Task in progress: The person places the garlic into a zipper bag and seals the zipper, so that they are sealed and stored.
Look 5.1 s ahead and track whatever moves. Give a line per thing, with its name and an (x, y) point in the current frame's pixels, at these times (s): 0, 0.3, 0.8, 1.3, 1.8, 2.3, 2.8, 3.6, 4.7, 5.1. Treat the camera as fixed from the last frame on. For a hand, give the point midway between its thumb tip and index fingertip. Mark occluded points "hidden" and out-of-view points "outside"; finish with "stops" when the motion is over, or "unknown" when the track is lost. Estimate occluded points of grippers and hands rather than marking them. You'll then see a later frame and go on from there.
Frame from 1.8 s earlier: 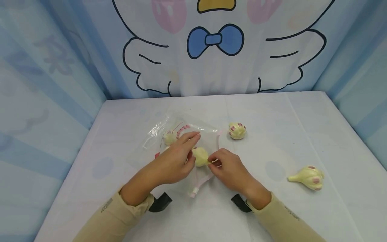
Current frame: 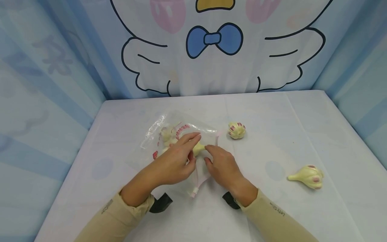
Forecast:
garlic bulb: (310, 177) (310, 177) (310, 177) (310, 177) (310, 177) (310, 177) (310, 177) (310, 177) (290, 167) (278, 167)
left hand: (199, 147) (200, 147) (200, 148) (199, 147) (200, 147) (201, 146) (197, 141) (199, 135) stops
right hand: (207, 153) (202, 154) (196, 154) (196, 155) (204, 157) (234, 155) (265, 153) (292, 164) (285, 166) (275, 161)

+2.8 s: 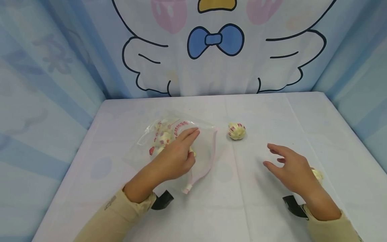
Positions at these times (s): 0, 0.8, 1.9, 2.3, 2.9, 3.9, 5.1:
garlic bulb: (316, 176) (316, 176) (291, 168) (279, 168) (259, 161) (211, 152) (199, 150)
right hand: (265, 154) (292, 166) (285, 167) (275, 162) (265, 156) (229, 153) (210, 154)

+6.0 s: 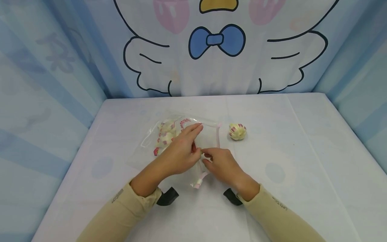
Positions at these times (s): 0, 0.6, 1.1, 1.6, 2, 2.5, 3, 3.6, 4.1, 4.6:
right hand: (203, 155) (199, 157) (198, 159) (201, 157) (216, 152) (235, 132) (240, 127) (241, 124) (241, 125) (241, 129)

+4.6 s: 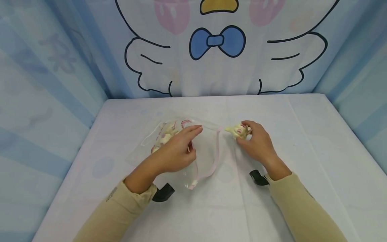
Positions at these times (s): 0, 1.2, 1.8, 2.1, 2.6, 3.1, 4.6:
garlic bulb: (240, 131) (212, 150) (201, 150) (201, 150) (199, 150) (197, 147) hidden
right hand: (241, 129) (215, 150) (204, 150) (203, 150) (201, 150) (200, 148) (197, 151)

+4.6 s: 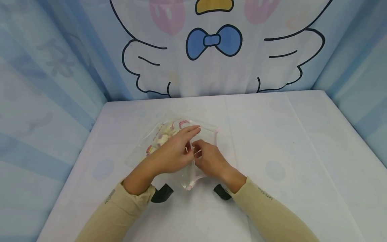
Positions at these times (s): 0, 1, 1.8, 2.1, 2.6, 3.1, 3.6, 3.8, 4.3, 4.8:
clear zipper bag with pink seal: (177, 145) (178, 145) (176, 146) (177, 146) (177, 146) (177, 146) (176, 146) (178, 146) (177, 140) (178, 136)
left hand: (198, 139) (198, 140) (197, 140) (197, 140) (200, 143) (190, 160) (186, 188) (182, 188) (172, 183) (169, 175)
right hand: (195, 151) (190, 149) (206, 146) (217, 139) (216, 137) (218, 133) (218, 129) (220, 127) (224, 125) (228, 123)

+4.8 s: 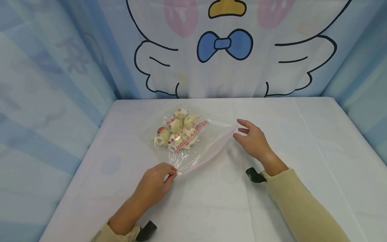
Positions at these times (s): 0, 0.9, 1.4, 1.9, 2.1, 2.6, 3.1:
right hand: (236, 126) (181, 167) (183, 166) (197, 158) (205, 153) (218, 145) unknown

